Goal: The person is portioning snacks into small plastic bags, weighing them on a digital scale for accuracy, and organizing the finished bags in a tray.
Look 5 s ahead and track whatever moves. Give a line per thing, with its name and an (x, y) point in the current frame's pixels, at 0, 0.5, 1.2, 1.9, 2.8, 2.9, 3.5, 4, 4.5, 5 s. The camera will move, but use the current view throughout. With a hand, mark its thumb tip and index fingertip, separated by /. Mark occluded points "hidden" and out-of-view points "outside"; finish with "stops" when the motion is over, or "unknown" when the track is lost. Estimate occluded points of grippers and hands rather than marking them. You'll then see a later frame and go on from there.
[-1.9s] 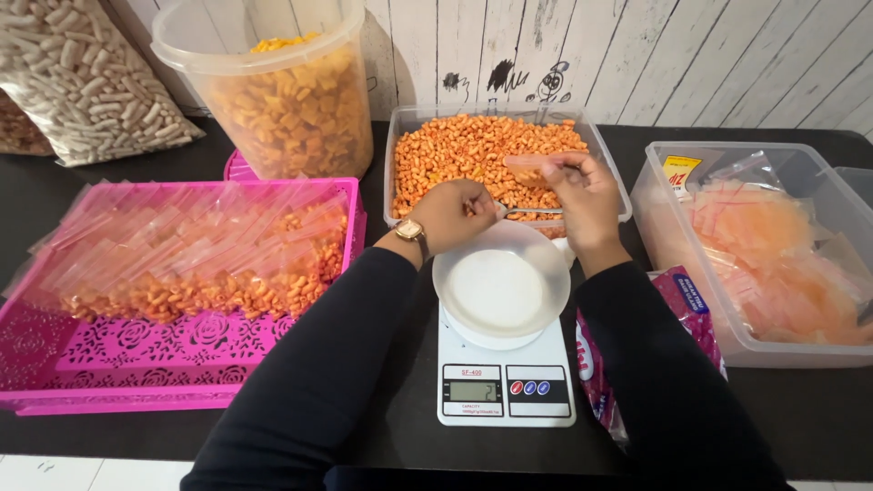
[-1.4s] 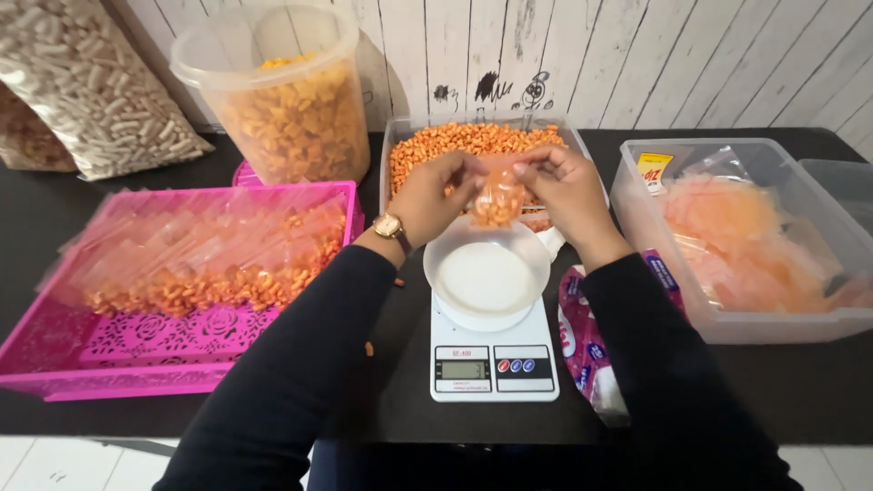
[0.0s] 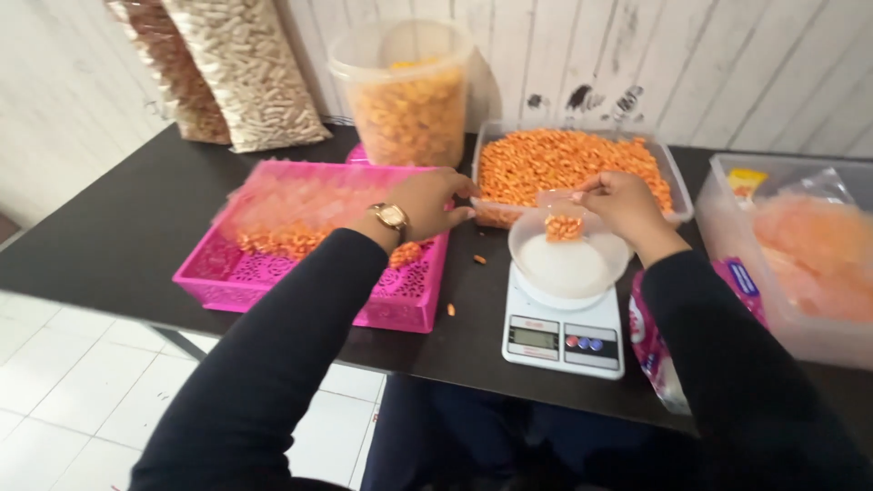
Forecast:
small clear zip bag: (563, 218) (411, 208) (418, 235) hidden hidden hidden hidden hidden hidden hidden
small clear zip bag: hidden hidden hidden hidden hidden hidden (792, 209) (701, 172) (627, 156) (581, 149)
left hand: (470, 212)/(474, 195) (402, 206)/(395, 185) (411, 229)/(414, 226) (507, 203)/(497, 203) (774, 237)/(784, 220) (784, 242)/(784, 223) (770, 192)/(771, 201) (692, 172)/(686, 156) (613, 153)/(605, 141) (554, 178)/(555, 157)
right hand: (579, 199)/(578, 188) (424, 179)/(420, 170) (420, 245)/(429, 252) (698, 176)/(693, 172) (809, 215)/(801, 210) (814, 211)/(804, 206) (814, 225)/(806, 210) (814, 227)/(831, 215) (640, 174)/(652, 160) (589, 175)/(588, 156)

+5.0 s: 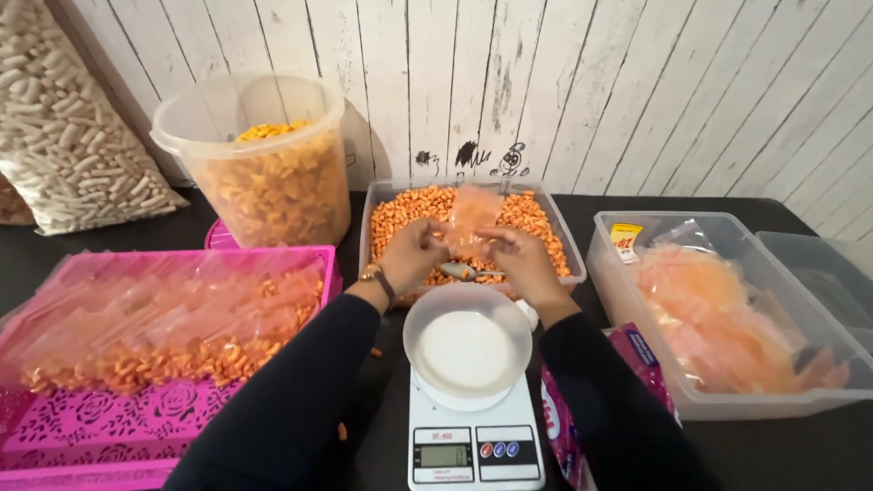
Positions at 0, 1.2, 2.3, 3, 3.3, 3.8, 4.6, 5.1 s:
small clear zip bag: (472, 221) (464, 247) (458, 265) (439, 251) (430, 243) (429, 246) (424, 244) (419, 255)
metal spoon: (476, 273) (476, 273) (476, 273) (476, 273) (493, 276) (486, 262) (480, 262) (490, 262)
left hand: (448, 253)/(447, 228) (458, 252)/(451, 252) (465, 290)/(473, 238) (446, 271)/(444, 227) (443, 263)/(433, 223) (439, 268)/(431, 223) (435, 265)/(426, 224) (428, 270)/(415, 239)
right hand: (484, 250)/(480, 230) (476, 254)/(465, 255) (468, 279)/(469, 253) (528, 248)/(526, 239) (530, 271)/(537, 273) (513, 256)/(511, 245) (506, 248)/(492, 252) (546, 231)/(527, 244)

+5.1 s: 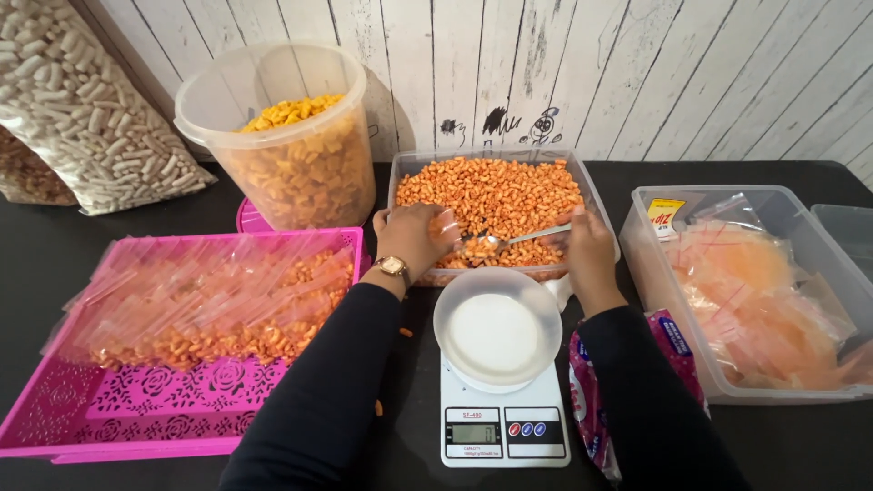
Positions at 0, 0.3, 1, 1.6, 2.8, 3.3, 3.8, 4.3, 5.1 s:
small clear zip bag: (445, 229) (464, 240) (437, 205) (443, 220) (436, 208) (444, 219) (442, 219) (457, 229) (449, 210)
metal spoon: (518, 239) (519, 230) (509, 246) (529, 243) (513, 224) (521, 219) (522, 242) (533, 216) (541, 237)
left hand: (454, 245)/(441, 213) (477, 254)/(463, 223) (440, 187)/(444, 177) (461, 233)/(444, 204) (434, 191)/(434, 194) (463, 227)/(445, 208) (459, 229)/(439, 209) (469, 246)/(455, 214) (471, 220)/(449, 190)
right hand: (579, 208)/(558, 221) (576, 204)/(561, 216) (557, 215)/(537, 225) (562, 217)/(545, 228) (569, 212)/(549, 214) (558, 214)/(545, 217) (560, 216)/(545, 225) (594, 206)/(578, 211) (587, 208)/(568, 216)

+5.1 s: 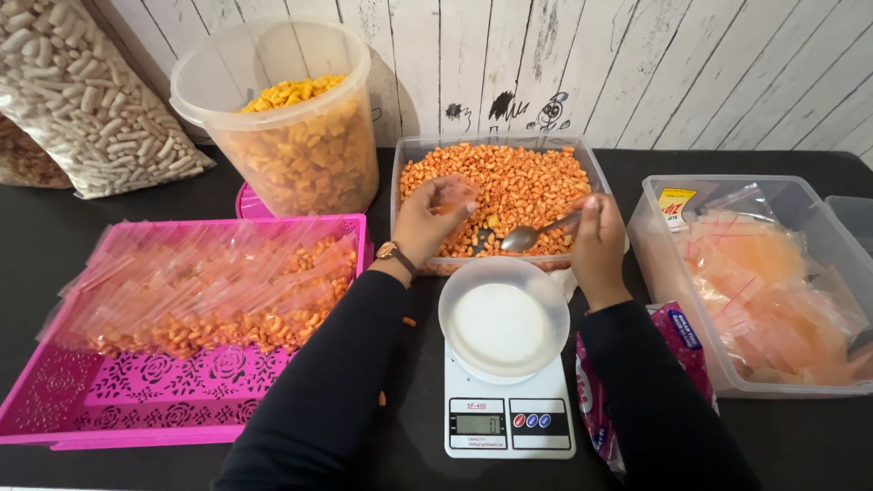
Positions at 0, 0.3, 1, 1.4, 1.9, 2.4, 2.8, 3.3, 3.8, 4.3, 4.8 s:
small clear zip bag: (454, 199) (455, 206) (460, 206) (469, 213) (507, 228) (504, 227) (513, 240) (503, 273) (505, 268) (505, 268) (500, 260)
metal spoon: (548, 228) (531, 233) (548, 190) (538, 233) stops
left hand: (476, 210)/(454, 178) (473, 223)/(456, 187) (462, 215)/(457, 181) (451, 201)/(458, 165) (517, 259)/(500, 189) (508, 258)/(496, 214) (501, 220)/(504, 211) (472, 255)/(480, 222) (459, 260)/(456, 225) (462, 264)/(459, 231) (485, 267)/(467, 215)
right hand: (597, 198)/(577, 207) (590, 205)/(570, 215) (614, 194)/(596, 193) (581, 208)/(604, 182) (530, 224)/(533, 218) (525, 226)/(524, 216) (527, 231)/(524, 217) (541, 260)/(550, 222) (556, 263)/(565, 223) (548, 261)/(558, 224) (516, 244)/(514, 233)

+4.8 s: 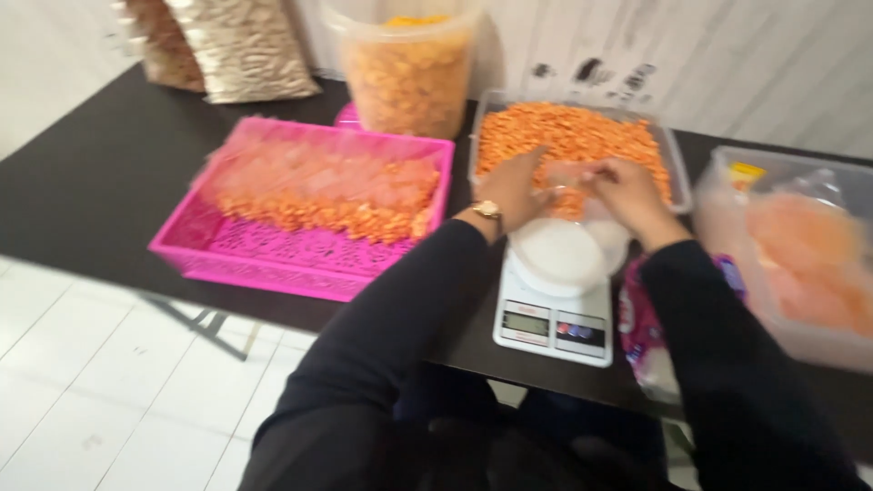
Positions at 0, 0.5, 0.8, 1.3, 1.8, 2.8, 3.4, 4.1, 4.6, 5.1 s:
small clear zip bag: (567, 191) (376, 173) (247, 200) (228, 213) stops
small clear zip bag: hidden hidden hidden hidden hidden hidden (673, 139) (569, 134) (575, 154) (571, 143)
left hand: (555, 192)/(547, 145) (349, 161)/(345, 150) (219, 196)/(214, 192) (197, 195)/(190, 192) (383, 141)/(376, 119) (745, 232)/(758, 208) (665, 125)/(674, 112) (534, 129)/(530, 115) (572, 160)/(564, 172) (578, 156)/(569, 160)
right hand: (586, 177)/(585, 170) (395, 150)/(392, 135) (269, 207)/(258, 204) (237, 237)/(229, 234) (425, 151)/(413, 141) (767, 252)/(759, 243) (724, 165)/(721, 151) (593, 149)/(593, 145) (572, 173)/(577, 167) (583, 169)/(578, 153)

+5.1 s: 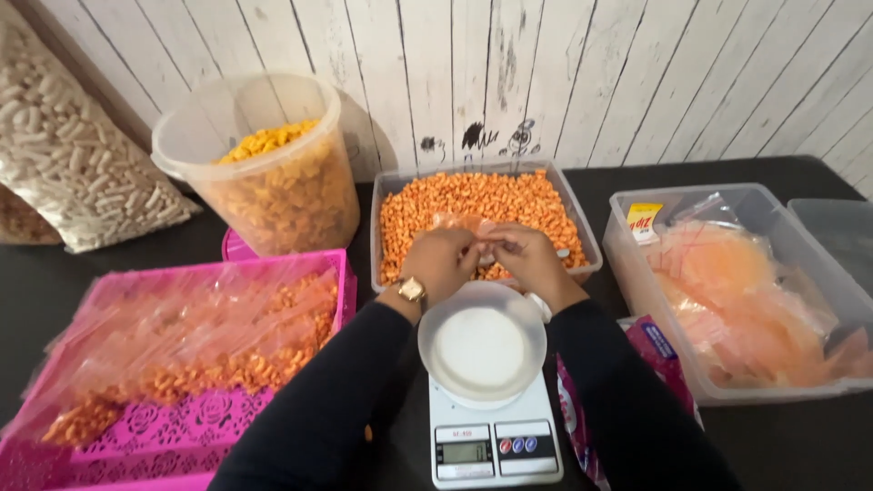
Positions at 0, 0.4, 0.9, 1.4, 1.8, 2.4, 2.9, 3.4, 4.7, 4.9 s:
small clear zip bag: (471, 232) (469, 234) (467, 249) (447, 245) (442, 244) (431, 234) (434, 238) (443, 251) stops
metal spoon: (509, 258) (509, 258) (509, 258) (509, 258) (509, 257) (523, 224) (511, 246) (507, 224) (516, 220) (496, 213)
left hand: (480, 249)/(473, 252) (439, 227)/(440, 229) (463, 271)/(469, 220) (451, 266)/(451, 224) (447, 261)/(443, 224) (443, 247)/(429, 217) (445, 253)/(432, 221) (454, 262)/(444, 232) stops
right hand: (492, 253)/(483, 238) (495, 242)/(493, 224) (471, 259)/(469, 227) (521, 230)/(511, 221) (554, 264)/(559, 258) (560, 195)/(551, 193) (532, 214)/(521, 222) (559, 188)/(551, 188) (567, 190)/(558, 190) (544, 173)/(536, 177)

